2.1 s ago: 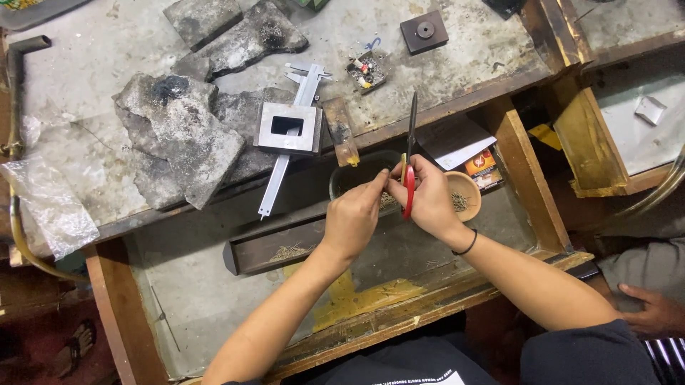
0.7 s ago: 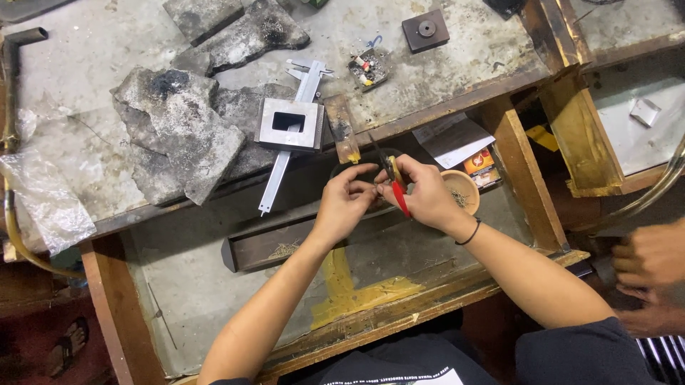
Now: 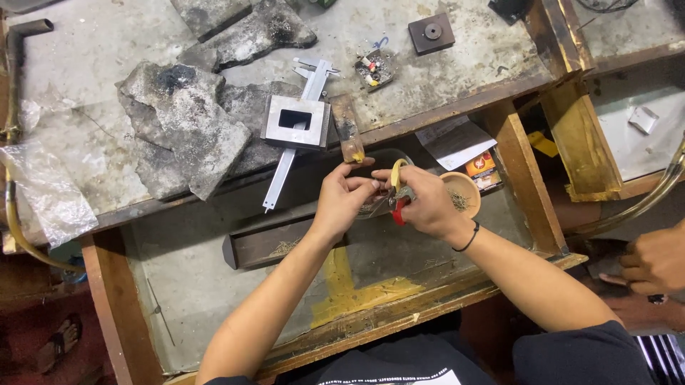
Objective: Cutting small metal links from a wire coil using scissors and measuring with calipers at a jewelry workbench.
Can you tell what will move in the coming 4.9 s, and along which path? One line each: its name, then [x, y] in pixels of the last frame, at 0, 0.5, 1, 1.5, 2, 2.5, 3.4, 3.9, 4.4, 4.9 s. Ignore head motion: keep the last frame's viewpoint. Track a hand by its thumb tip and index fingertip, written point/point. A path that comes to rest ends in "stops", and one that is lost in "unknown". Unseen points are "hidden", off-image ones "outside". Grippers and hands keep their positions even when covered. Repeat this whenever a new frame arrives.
scissors with red and yellow handles: [393, 197] [396, 196] [393, 195] [388, 199] [385, 211] [362, 201] [307, 201] [324, 197] [348, 207] [347, 211]
short thin metal wire pieces: [380, 188] [381, 188] [380, 187] [380, 189] [378, 197] [333, 223] [284, 228] [269, 220] [265, 214] [270, 214]
left hand: [378, 184]/[375, 159] [376, 183]/[373, 159] [375, 183]/[372, 159] [376, 184]/[371, 160] [378, 194]/[378, 189] [333, 228]/[333, 224] [285, 233]/[284, 236] [270, 227]/[270, 232] [264, 220]/[261, 226] [270, 220]/[267, 225]
right hand: [382, 203]/[388, 187] [383, 203]/[387, 186] [377, 199]/[384, 186] [394, 198]/[381, 189] [368, 202]/[383, 196] [334, 224]/[342, 209] [282, 222]/[293, 210] [296, 220]/[307, 207] [325, 226]/[334, 216] [325, 227]/[334, 216]

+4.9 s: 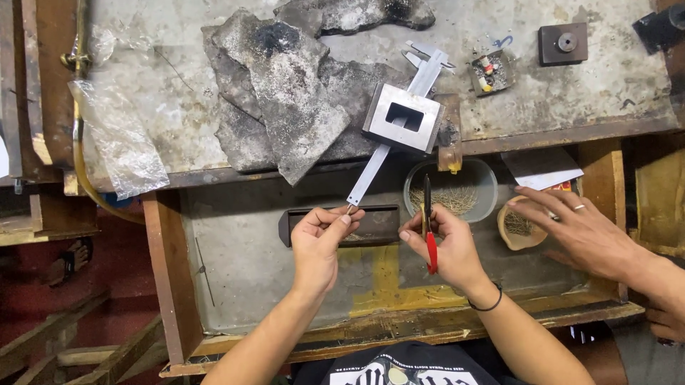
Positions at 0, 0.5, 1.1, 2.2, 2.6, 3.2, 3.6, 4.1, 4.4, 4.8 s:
scissors with red and yellow handles: [428, 224] [425, 227] [425, 229] [410, 247] [408, 244] [403, 241] [400, 239] [398, 250] [395, 261] [391, 271]
short thin metal wire pieces: [350, 211] [350, 210] [351, 211] [350, 211] [349, 212] [348, 212] [346, 212] [345, 222] [346, 234] [342, 245]
left hand: [349, 217]/[344, 221] [349, 216]/[346, 219] [350, 216]/[347, 219] [349, 216]/[346, 218] [349, 216]/[346, 218] [349, 216]/[346, 219] [348, 216]/[345, 218] [349, 227]/[344, 230] [348, 238]/[343, 243] [344, 248]/[338, 254]
right hand: [402, 235]/[412, 224] [399, 237]/[410, 228] [400, 238]/[409, 227] [403, 269]/[416, 262] [400, 266]/[414, 259] [391, 262]/[405, 255] [388, 259]/[406, 253] [388, 268]/[406, 264] [387, 279]/[405, 275] [387, 289]/[401, 285]

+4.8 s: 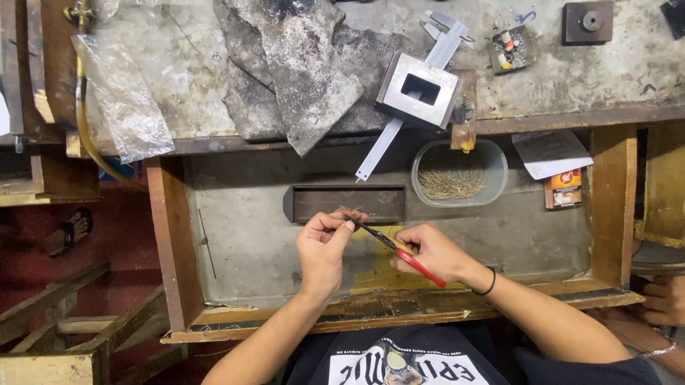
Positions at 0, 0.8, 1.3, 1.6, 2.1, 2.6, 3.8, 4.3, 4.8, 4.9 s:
scissors with red and yellow handles: [397, 248] [398, 246] [407, 277] [414, 278] [415, 285] [414, 285] [419, 278] [421, 303] stops
left hand: [352, 221]/[346, 227] [337, 226]/[333, 226] [471, 204]/[469, 199] [495, 197]/[493, 195] [491, 193]/[495, 192] [515, 216]/[517, 216] [410, 244]/[410, 243] [416, 254]/[415, 258] [397, 238]/[395, 234] [402, 240]/[400, 237]
right hand: [392, 265]/[407, 262] [396, 261]/[416, 261] [414, 291]/[429, 271] [422, 292]/[437, 273] [426, 296]/[435, 278] [423, 299]/[431, 276] [427, 286]/[448, 274] [438, 310]/[451, 298] [439, 314]/[452, 307] [436, 313]/[452, 306]

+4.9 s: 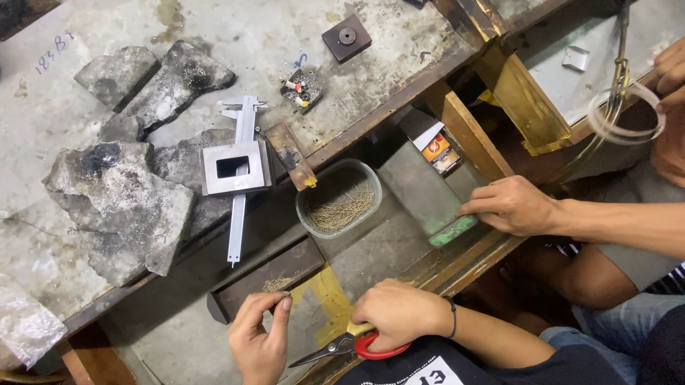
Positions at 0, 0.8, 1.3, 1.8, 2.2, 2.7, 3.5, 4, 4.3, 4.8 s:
scissors with red and yellow handles: [353, 342] [392, 344] [386, 345] [363, 228] [371, 198] [353, 197] [335, 218] [338, 204] [343, 196] [345, 188]
left hand: [289, 299]/[288, 296] [419, 194]/[413, 202] [389, 202]/[390, 200] [339, 214]/[343, 211] [330, 210]/[334, 211] [327, 212]/[329, 208] [319, 218]/[325, 213] [321, 214]/[325, 208] [323, 216]/[326, 208] [314, 213]/[307, 196]
right hand: [370, 342]/[383, 326] [394, 372]/[401, 334] [389, 375]/[405, 328] [344, 249]/[369, 231] [344, 212]/[357, 206] [344, 208]/[360, 201] [358, 215]/[347, 208] [332, 212]/[348, 215] [331, 206]/[341, 207] [333, 203]/[336, 201]

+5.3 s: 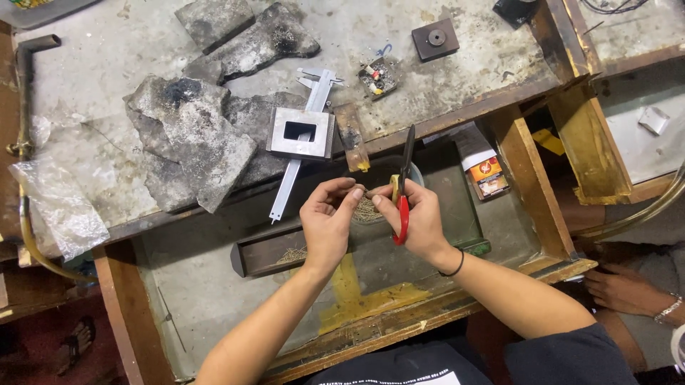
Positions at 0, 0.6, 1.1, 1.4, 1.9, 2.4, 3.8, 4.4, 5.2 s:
scissors with red and yellow handles: [402, 187] [394, 184] [395, 184] [414, 169] [392, 189] [381, 220] [377, 224] [376, 228] [373, 229]
short thin metal wire pieces: [366, 192] [368, 191] [373, 188] [389, 174] [376, 196] [363, 210] [363, 215] stops
left hand: [361, 189]/[354, 177] [365, 188]/[358, 178] [365, 188]/[358, 179] [375, 206]/[380, 188] [375, 197]/[377, 190] [362, 209]/[364, 201] [362, 214]/[364, 207] [359, 215]/[363, 208] [368, 218]/[367, 205]
right hand: [373, 199]/[378, 198] [370, 199]/[372, 196] [376, 200]/[377, 198] [392, 186]/[392, 185] [372, 206]/[377, 205] [355, 225]/[359, 197] stops

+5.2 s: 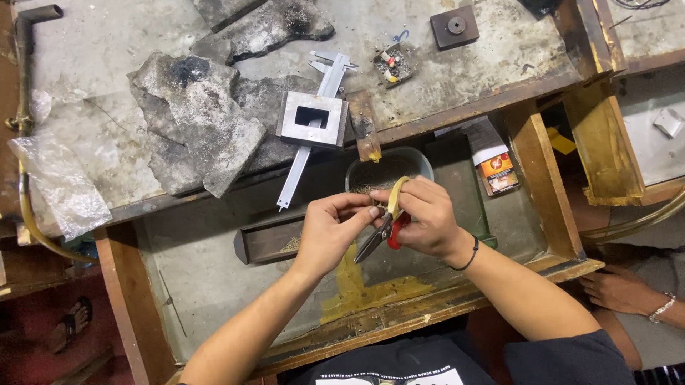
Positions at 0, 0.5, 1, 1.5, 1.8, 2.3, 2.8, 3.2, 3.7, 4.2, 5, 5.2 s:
scissors with red and yellow handles: [386, 221] [406, 202] [395, 203] [344, 209] [363, 202] [369, 205] [367, 207] [365, 210] [362, 213] stops
short thin metal wire pieces: [379, 207] [376, 211] [368, 223] [319, 234] [289, 216] [283, 215] stops
left hand: [380, 210]/[380, 197] [372, 215]/[371, 206] [369, 230]/[370, 223] [320, 239]/[318, 243] [291, 227]/[288, 232] [284, 223]/[280, 230] stops
right hand: [366, 216]/[370, 192] [376, 210]/[378, 189] [368, 220]/[370, 202] [319, 226]/[322, 204] [335, 215]/[336, 195] [343, 214]/[345, 198] [343, 215]/[345, 201] [342, 217]/[344, 203] stops

